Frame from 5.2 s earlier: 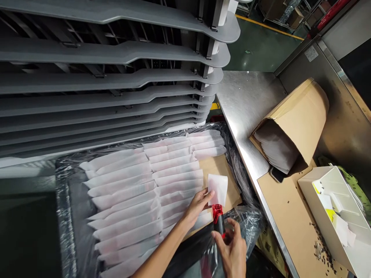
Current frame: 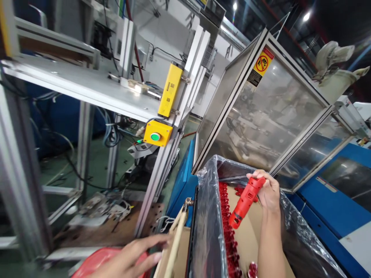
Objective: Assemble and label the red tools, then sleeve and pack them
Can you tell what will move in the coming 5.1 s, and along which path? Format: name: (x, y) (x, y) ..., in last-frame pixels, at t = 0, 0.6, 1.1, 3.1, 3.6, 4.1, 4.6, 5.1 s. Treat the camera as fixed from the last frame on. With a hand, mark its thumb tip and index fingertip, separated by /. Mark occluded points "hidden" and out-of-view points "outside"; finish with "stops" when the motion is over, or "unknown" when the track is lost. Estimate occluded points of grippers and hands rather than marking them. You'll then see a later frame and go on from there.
plain red plastic housing: (246, 201) (182, 215) (39, 137) (114, 81) (23, 48) hidden hidden hidden
left hand: (158, 259)/(168, 240) (183, 192)/(205, 197) (20, 132)/(83, 128) unknown
right hand: (266, 180)/(257, 179) (211, 164)/(201, 161) (45, 178)/(56, 166) (121, 67)/(140, 85) outside unknown

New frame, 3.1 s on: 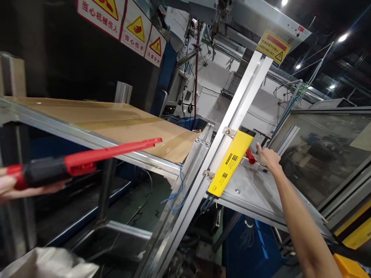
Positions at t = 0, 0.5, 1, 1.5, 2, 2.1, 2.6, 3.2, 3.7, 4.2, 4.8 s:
plain red plastic housing: (250, 157) (267, 181) hidden hidden hidden hidden hidden hidden hidden hidden hidden
right hand: (256, 143)/(261, 154) outside/(217, 253) unknown

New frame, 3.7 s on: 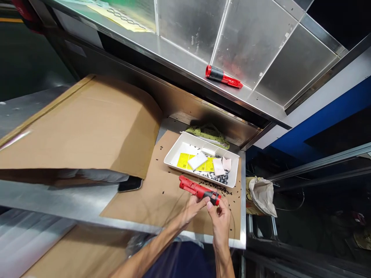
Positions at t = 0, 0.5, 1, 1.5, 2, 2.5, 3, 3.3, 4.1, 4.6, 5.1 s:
red tool with black grip: (200, 191) (195, 173) (201, 171) (216, 195) (217, 200) (223, 206) (225, 209) (227, 211) (229, 214) stops
small metal clippers: (212, 197) (212, 197) (222, 204) (237, 214) (236, 214) (244, 233) (238, 237) (234, 239) (234, 241) (234, 242) (236, 244)
left hand: (212, 199)/(215, 194) (207, 182)/(209, 179) (202, 171)/(207, 173) (214, 190)/(220, 191) (216, 196)/(222, 191) (221, 203)/(229, 195) (223, 205)/(233, 196) (226, 207)/(233, 198) (228, 207)/(236, 206) (229, 209)/(238, 206) (231, 208)/(242, 207)
right hand: (209, 201)/(208, 197) (225, 198)/(223, 200) (211, 194)/(209, 194) (243, 215)/(241, 202) (238, 216)/(238, 205) (245, 247)/(253, 229) unknown

